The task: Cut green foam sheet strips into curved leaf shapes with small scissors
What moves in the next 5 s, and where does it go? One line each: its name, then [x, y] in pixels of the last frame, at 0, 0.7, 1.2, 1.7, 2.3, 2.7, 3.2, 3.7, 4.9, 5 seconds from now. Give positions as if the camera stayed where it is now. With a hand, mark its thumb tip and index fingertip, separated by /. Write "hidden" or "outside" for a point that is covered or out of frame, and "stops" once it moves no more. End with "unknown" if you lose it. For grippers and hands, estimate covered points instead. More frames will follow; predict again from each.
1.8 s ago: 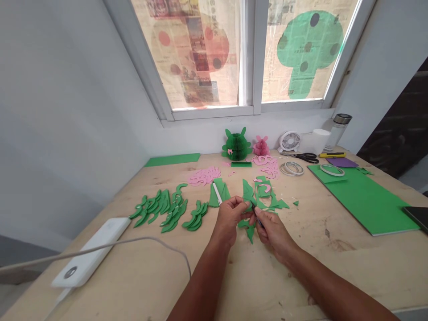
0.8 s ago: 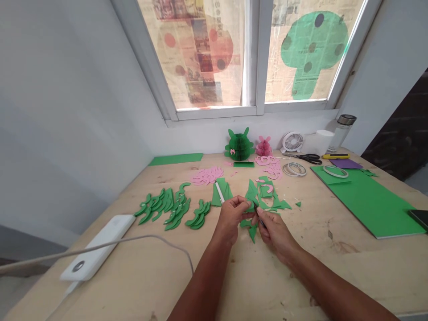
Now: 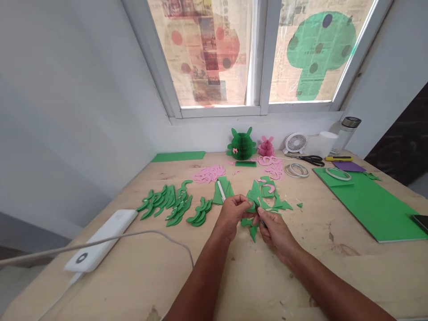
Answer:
small scissors: [259, 215] [259, 215] [259, 216] [261, 215] [260, 215] [260, 215] [260, 215] [260, 215] [272, 207] [272, 206]
green foam piece: [254, 198] [254, 199] [255, 199] [258, 200] [257, 200] [258, 201] [259, 201] [259, 202] [259, 206] [260, 206]
right hand: [259, 208]/[256, 224] [258, 208]/[255, 225] [259, 208]/[256, 225] [260, 206]/[256, 223] [260, 207]/[255, 223] [260, 207]/[256, 224] [259, 207]/[256, 224] [260, 207]/[257, 224] [260, 208]/[264, 216] [260, 208]/[265, 216]

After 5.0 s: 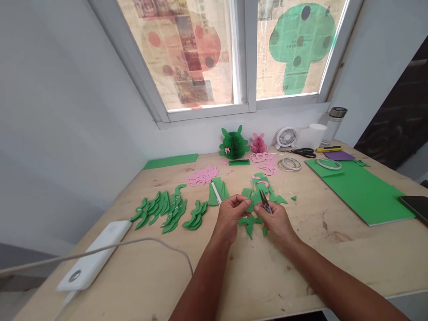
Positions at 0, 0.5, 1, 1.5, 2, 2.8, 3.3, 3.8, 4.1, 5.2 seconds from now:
small scissors: [265, 202] [268, 201] [269, 199] [269, 200] [270, 199] [257, 206] [270, 202] [263, 199] [273, 195] hidden
green foam piece: [253, 203] [249, 209] [250, 208] [253, 210] [254, 210] [249, 196] [254, 211] [252, 213] [254, 215] [260, 202]
left hand: [253, 201]/[249, 204] [245, 198]/[243, 200] [247, 196]/[247, 201] [253, 204]/[248, 207] [254, 206]/[247, 208] [245, 199]/[241, 205] [248, 208]/[245, 212] [244, 203]/[242, 206] [243, 206]/[240, 208] [246, 196]/[245, 199]
right hand: [253, 205]/[259, 213] [256, 204]/[260, 210] [257, 203]/[261, 209] [257, 202]/[262, 208] [258, 202]/[262, 207] [254, 206]/[256, 219] [260, 203]/[259, 199] [259, 202]/[257, 206] [270, 190]/[264, 200] [255, 207]/[253, 215]

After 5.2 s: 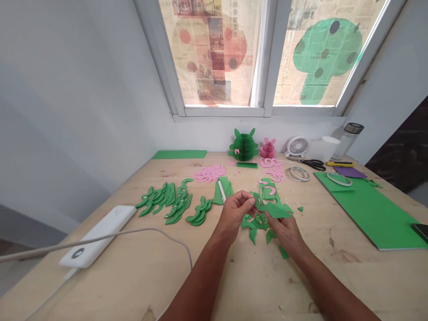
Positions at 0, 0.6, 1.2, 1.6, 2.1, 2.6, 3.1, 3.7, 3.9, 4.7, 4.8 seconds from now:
right hand: [264, 212]/[261, 220] [265, 212]/[260, 220] [266, 212]/[262, 222] [266, 212]/[261, 221] [266, 210]/[262, 222] [266, 212]/[259, 221] [267, 211]/[260, 219] [268, 210]/[265, 222] [267, 210]/[274, 227] [266, 210]/[274, 228] [266, 210]/[267, 225]

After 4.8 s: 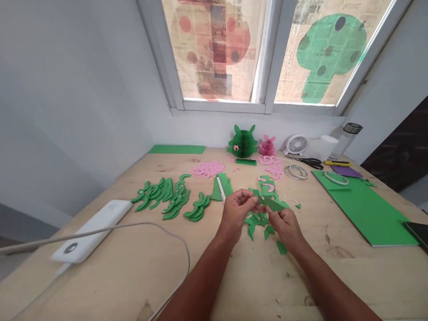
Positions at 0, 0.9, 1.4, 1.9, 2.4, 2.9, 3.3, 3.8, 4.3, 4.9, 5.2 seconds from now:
green foam piece: [270, 202] [269, 207] [270, 204] [274, 204] [271, 204] [276, 203] [277, 199] [276, 203] [273, 204] [275, 194] [277, 198]
right hand: [266, 207]/[266, 222] [266, 210]/[262, 219] [267, 208]/[263, 219] [267, 208]/[267, 220] [268, 209]/[263, 217] [268, 208]/[278, 227] [271, 205]/[275, 222] [267, 208]/[278, 226] [268, 209]/[267, 222] [273, 200]/[268, 213] [275, 203]/[284, 217]

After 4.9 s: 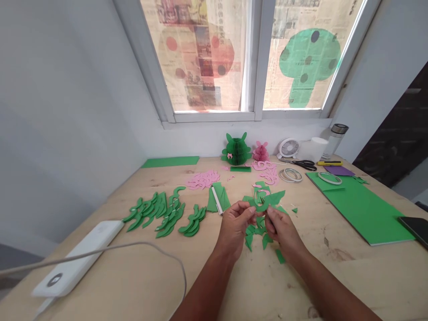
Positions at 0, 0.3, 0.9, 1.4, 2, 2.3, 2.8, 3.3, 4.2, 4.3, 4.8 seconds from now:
green foam piece: [268, 202] [271, 205] [269, 203] [263, 209] [256, 214] [255, 209] [255, 206] [251, 206] [267, 224] [267, 223] [265, 226]
left hand: [257, 209]/[251, 210] [258, 210]/[253, 211] [257, 210]/[250, 211] [261, 212]/[255, 209] [260, 213]/[256, 213] [255, 209]/[251, 208] [263, 214]/[260, 216] [260, 212]/[257, 216] [272, 229]/[264, 233] [271, 225]/[264, 228] [262, 215]/[257, 219]
right hand: [268, 207]/[264, 221] [269, 210]/[279, 224] [274, 207]/[281, 218] [272, 207]/[278, 216] [273, 206]/[280, 217] [268, 209]/[277, 219] [268, 209]/[277, 220] [263, 213]/[272, 223] [270, 207]/[271, 214] [269, 208]/[271, 213] [264, 212]/[265, 217]

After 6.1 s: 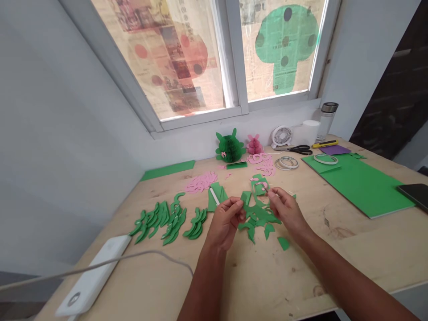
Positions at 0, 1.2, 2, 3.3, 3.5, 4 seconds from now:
small scissors: [267, 192] [260, 207] [258, 207] [254, 204] stops
green foam piece: [257, 212] [248, 207] [252, 208] [259, 213] stops
right hand: [268, 194]/[266, 199] [256, 210]/[254, 210] [256, 211]/[254, 212] stops

